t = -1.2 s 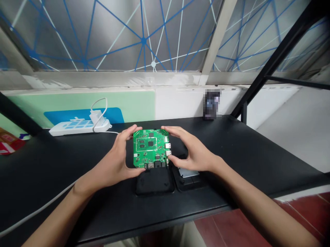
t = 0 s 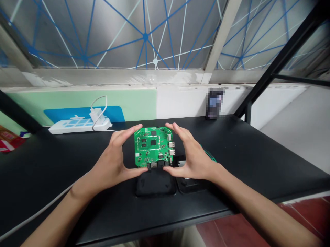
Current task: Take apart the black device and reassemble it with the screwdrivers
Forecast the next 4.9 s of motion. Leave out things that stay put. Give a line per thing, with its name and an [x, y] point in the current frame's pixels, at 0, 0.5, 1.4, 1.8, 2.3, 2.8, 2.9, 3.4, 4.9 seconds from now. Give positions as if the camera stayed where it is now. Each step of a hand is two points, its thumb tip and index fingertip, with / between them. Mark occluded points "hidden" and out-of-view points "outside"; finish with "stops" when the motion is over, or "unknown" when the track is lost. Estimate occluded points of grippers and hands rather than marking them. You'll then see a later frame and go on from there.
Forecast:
green circuit board: [154, 148] [154, 148] [155, 156] [159, 164] [152, 155] [154, 148] stops
left hand: [146, 165]/[137, 127] [146, 165]/[139, 128] [150, 165]/[155, 138] [157, 184]/[146, 134] [157, 179]/[137, 131] [150, 167]/[135, 127] [149, 166]/[136, 127] [148, 167]/[136, 129] [149, 167]/[142, 132]
right hand: [165, 167]/[173, 123] [165, 167]/[173, 123] [159, 182]/[165, 142] [159, 191]/[163, 127] [163, 181]/[171, 122] [166, 169]/[177, 118] [166, 169]/[178, 118] [166, 170]/[177, 121] [165, 172]/[176, 122]

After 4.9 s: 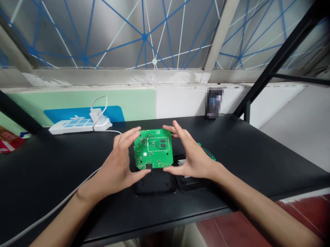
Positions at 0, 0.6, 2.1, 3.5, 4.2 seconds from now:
green circuit board: [153, 149] [154, 149] [155, 158] [153, 159] [155, 156]
left hand: [149, 166]/[142, 131] [151, 163]/[148, 134] [155, 180]/[140, 132] [146, 176]/[146, 143] [147, 181]/[141, 133]
right hand: [165, 171]/[175, 120] [164, 169]/[171, 124] [161, 181]/[168, 124] [173, 166]/[163, 132] [174, 163]/[167, 128]

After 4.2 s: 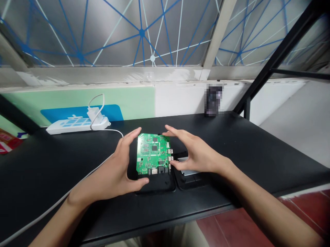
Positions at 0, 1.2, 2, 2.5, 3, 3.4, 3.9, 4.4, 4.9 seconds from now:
green circuit board: [154, 154] [153, 169] [153, 171] [154, 171] [149, 175] stops
black device cover with label: [189, 172] [189, 172] [189, 172] [189, 172] [189, 172] [188, 168] [188, 167] [155, 158] [151, 157]
left hand: [146, 179]/[139, 131] [139, 194]/[143, 148] [138, 194]/[147, 156] [138, 193]/[147, 163] [138, 197]/[144, 164] [139, 197]/[144, 165] [148, 191]/[143, 156] [151, 182]/[149, 137] [151, 179]/[147, 135]
right hand: [173, 161]/[165, 126] [173, 174]/[160, 137] [172, 179]/[158, 142] [171, 180]/[157, 146] [174, 166]/[165, 140] [196, 194]/[179, 148] [193, 189]/[180, 144] [159, 182]/[154, 133] [153, 187]/[151, 133]

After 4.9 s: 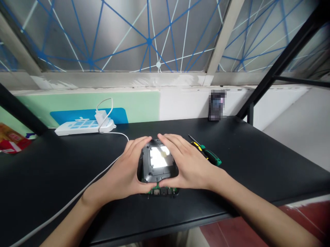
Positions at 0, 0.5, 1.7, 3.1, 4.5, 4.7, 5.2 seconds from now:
black device cover with label: [160, 161] [160, 157] [161, 162] [159, 159] [159, 173] stops
left hand: [158, 182]/[155, 139] [152, 179]/[147, 137] [163, 180]/[162, 145] [152, 182]/[141, 131] [145, 196]/[152, 148] [147, 197]/[155, 151] [148, 197]/[153, 151]
right hand: [160, 190]/[158, 137] [172, 180]/[169, 129] [166, 198]/[176, 135] [166, 184]/[171, 126] [166, 202]/[160, 146] [165, 203]/[158, 146] [164, 206]/[157, 149]

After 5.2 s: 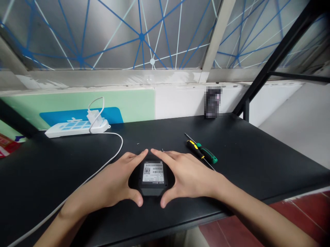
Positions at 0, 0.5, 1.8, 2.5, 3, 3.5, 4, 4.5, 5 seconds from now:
black device case shell: [153, 193] [153, 193] [144, 213] [157, 201] [156, 203] [156, 203] [156, 203] [156, 203] [156, 207]
black device cover with label: [153, 174] [153, 174] [142, 191] [154, 180] [153, 182] [153, 182] [153, 182] [153, 182] [153, 185]
yellow and black screwdriver: [196, 150] [196, 150] hidden [186, 130] [183, 131] [181, 136] [181, 137] [184, 141] [170, 141]
small silver screw: [162, 150] [162, 150] [162, 150] [162, 150] [161, 150] [161, 163] [160, 163] hidden hidden
left hand: [143, 198]/[148, 150] [141, 196]/[148, 150] [127, 219]/[135, 177] [144, 209]/[147, 170] [145, 212]/[147, 169] [146, 214]/[146, 169] [146, 213]/[146, 169] [145, 214]/[146, 170] [145, 219]/[145, 173]
right hand: [158, 207]/[152, 148] [159, 206]/[152, 148] [186, 148]/[188, 149] [186, 123]/[188, 121] [187, 122]/[187, 120] [183, 125]/[181, 124] [185, 129]/[182, 122] [189, 138]/[185, 124] [175, 141]/[178, 133]

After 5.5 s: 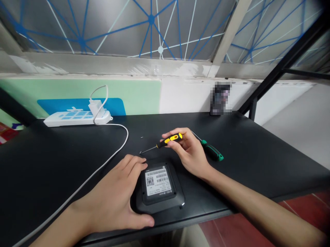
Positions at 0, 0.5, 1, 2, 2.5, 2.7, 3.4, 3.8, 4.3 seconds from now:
black device case shell: [161, 207] [158, 195] [152, 183] [152, 182] [152, 182] [153, 183] [159, 193] [157, 187] [158, 187]
black device cover with label: [158, 183] [155, 174] [150, 165] [150, 164] [150, 164] [151, 165] [157, 172] [156, 168] [156, 168]
yellow and black screwdriver: [166, 141] [186, 128] [185, 136] [189, 140] [193, 137] [188, 131] [166, 133] [172, 135] [169, 141]
small silver screw: [140, 153] [157, 149] [164, 168] [165, 170] hidden hidden hidden hidden hidden
small silver screw: [142, 137] [142, 137] [142, 137] [142, 137] [142, 137] [142, 137] [142, 138] [142, 158] [144, 173]
left hand: [147, 218]/[148, 170] [146, 199]/[147, 161] [143, 187]/[142, 155] [144, 187]/[141, 154] [145, 188]/[141, 154] [145, 189]/[143, 155] [151, 199]/[150, 159] [149, 193]/[145, 153] [148, 193]/[144, 153]
right hand: [169, 142]/[170, 134] [193, 119]/[191, 116] [190, 124]/[185, 121] [195, 134]/[190, 124] [199, 128]/[196, 119] [194, 127]/[197, 122] [167, 134]/[172, 130] [178, 126]/[177, 124] [174, 132]/[172, 128]

